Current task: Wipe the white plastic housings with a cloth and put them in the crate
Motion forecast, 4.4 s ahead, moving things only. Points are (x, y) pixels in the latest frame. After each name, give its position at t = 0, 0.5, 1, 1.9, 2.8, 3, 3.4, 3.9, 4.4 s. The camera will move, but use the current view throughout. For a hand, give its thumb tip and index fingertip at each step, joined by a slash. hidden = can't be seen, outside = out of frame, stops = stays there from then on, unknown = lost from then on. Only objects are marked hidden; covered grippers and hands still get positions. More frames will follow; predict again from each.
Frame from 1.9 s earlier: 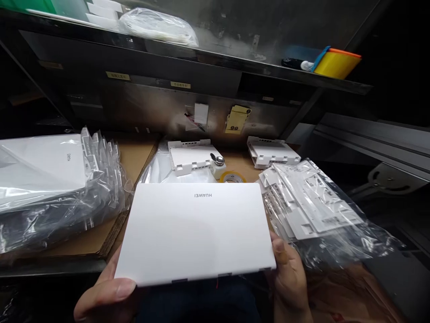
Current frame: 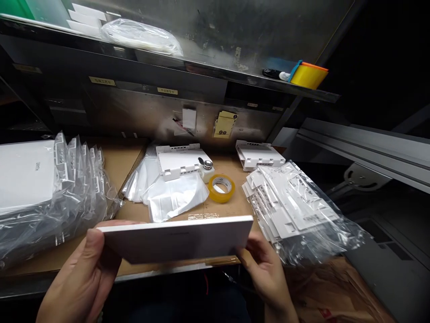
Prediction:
white plastic Huawei housing: (176, 240) (177, 237) (182, 238) (137, 222) (152, 217) (156, 218) (161, 226) (158, 232) (159, 235)
small white wiping cloth: (220, 188) (220, 188) (220, 188) (215, 170) (165, 209) (170, 210) (175, 211) (176, 215) (202, 190)
right hand: (237, 247)/(234, 237) (232, 236)/(229, 228) (233, 237)/(230, 225) (214, 171)/(217, 171) (167, 206)/(165, 202) (166, 220)/(161, 215) (177, 219)/(172, 216) (189, 207)/(184, 206) (200, 199)/(196, 199)

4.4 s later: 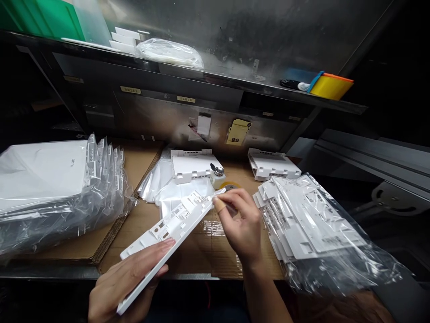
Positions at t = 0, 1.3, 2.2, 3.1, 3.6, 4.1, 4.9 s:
white plastic Huawei housing: (171, 238) (169, 230) (169, 227) (168, 227) (166, 230) (168, 235) (182, 212)
small white wiping cloth: (216, 197) (172, 235) (167, 238) (189, 213) (219, 190) (255, 192) (216, 211)
left hand: (157, 264)/(170, 254) (159, 255)/(165, 238) (160, 255)/(165, 239) (161, 254)/(170, 238) (157, 256)/(162, 241) (149, 261)/(153, 249) (121, 244)/(117, 201)
right hand: (213, 206)/(209, 206) (183, 239)/(176, 235) (180, 237)/(173, 233) (193, 217)/(188, 217) (224, 193)/(223, 192) (253, 193)/(257, 191) (215, 219)/(214, 212)

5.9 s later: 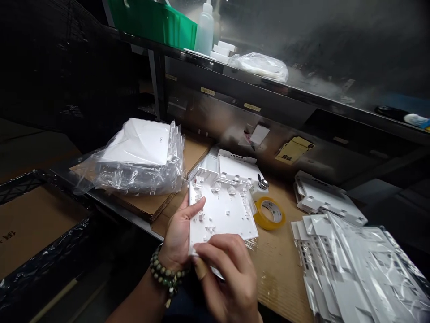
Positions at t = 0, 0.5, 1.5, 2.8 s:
white plastic Huawei housing: (220, 215) (192, 214) (211, 237) hidden
small white wiping cloth: (196, 252) (260, 238) (275, 214) (271, 215)
left hand: (207, 197)/(202, 181) (165, 198)/(166, 192) (194, 238)/(181, 200) unknown
right hand: (203, 255)/(197, 250) (274, 243)/(272, 236) (285, 219)/(283, 213) (236, 236)/(236, 229)

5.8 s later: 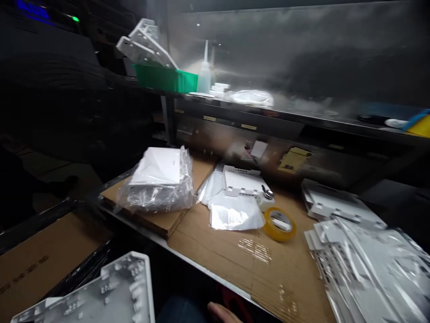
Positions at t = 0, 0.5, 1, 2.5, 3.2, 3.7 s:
white plastic Huawei housing: hidden (281, 287) (294, 283) (227, 263) (227, 270) (267, 267)

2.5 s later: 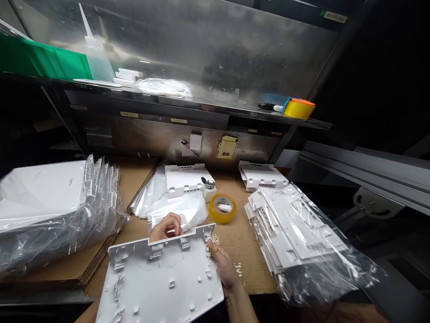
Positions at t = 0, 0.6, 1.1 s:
white plastic Huawei housing: (163, 280) (165, 287) (211, 257)
left hand: (187, 233)/(176, 235) (183, 233)/(177, 236) (172, 216)/(188, 198)
right hand: (210, 239)/(196, 245) (210, 246)/(197, 249) (245, 253)/(228, 243)

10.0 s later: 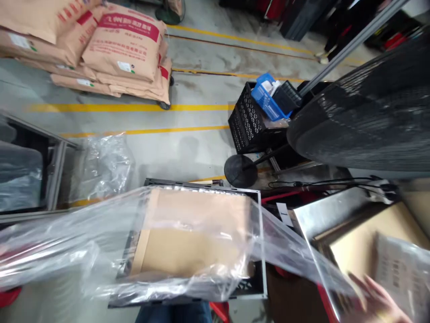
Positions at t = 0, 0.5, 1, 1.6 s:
large clear plastic liner bag: hidden (114, 257) (119, 249) (127, 251)

